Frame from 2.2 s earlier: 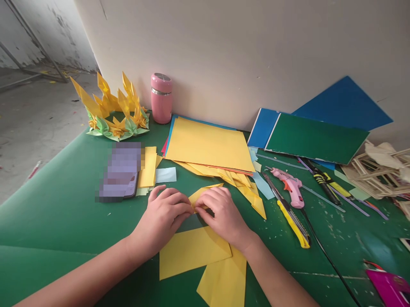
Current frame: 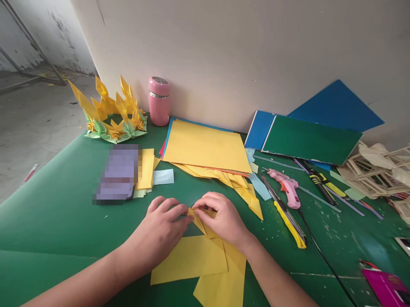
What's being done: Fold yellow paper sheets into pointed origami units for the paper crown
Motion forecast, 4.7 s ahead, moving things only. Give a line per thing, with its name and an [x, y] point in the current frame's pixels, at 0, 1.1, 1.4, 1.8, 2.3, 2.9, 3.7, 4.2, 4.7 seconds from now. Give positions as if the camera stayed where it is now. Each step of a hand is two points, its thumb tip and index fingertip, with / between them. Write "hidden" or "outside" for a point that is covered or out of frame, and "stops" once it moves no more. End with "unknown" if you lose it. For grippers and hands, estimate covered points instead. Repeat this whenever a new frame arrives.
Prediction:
folded yellow origami paper: [202, 221] [200, 222] [200, 222] [200, 222] [200, 222] [199, 223] [203, 222] [205, 214] [205, 211]
left hand: [182, 220]/[192, 223] [178, 220]/[191, 221] [178, 219]/[191, 221] [178, 219]/[192, 221] [177, 220]/[191, 224] [178, 218]/[191, 224] [178, 219]/[190, 225] [179, 223]/[191, 228] [184, 228]/[196, 234]
right hand: [197, 208]/[193, 213] [197, 211]/[195, 221] [197, 212]/[195, 222] [196, 212]/[193, 221] [197, 212]/[193, 221] [198, 215]/[196, 223] [211, 212]/[206, 221] [220, 204]/[209, 196] [224, 203]/[212, 195]

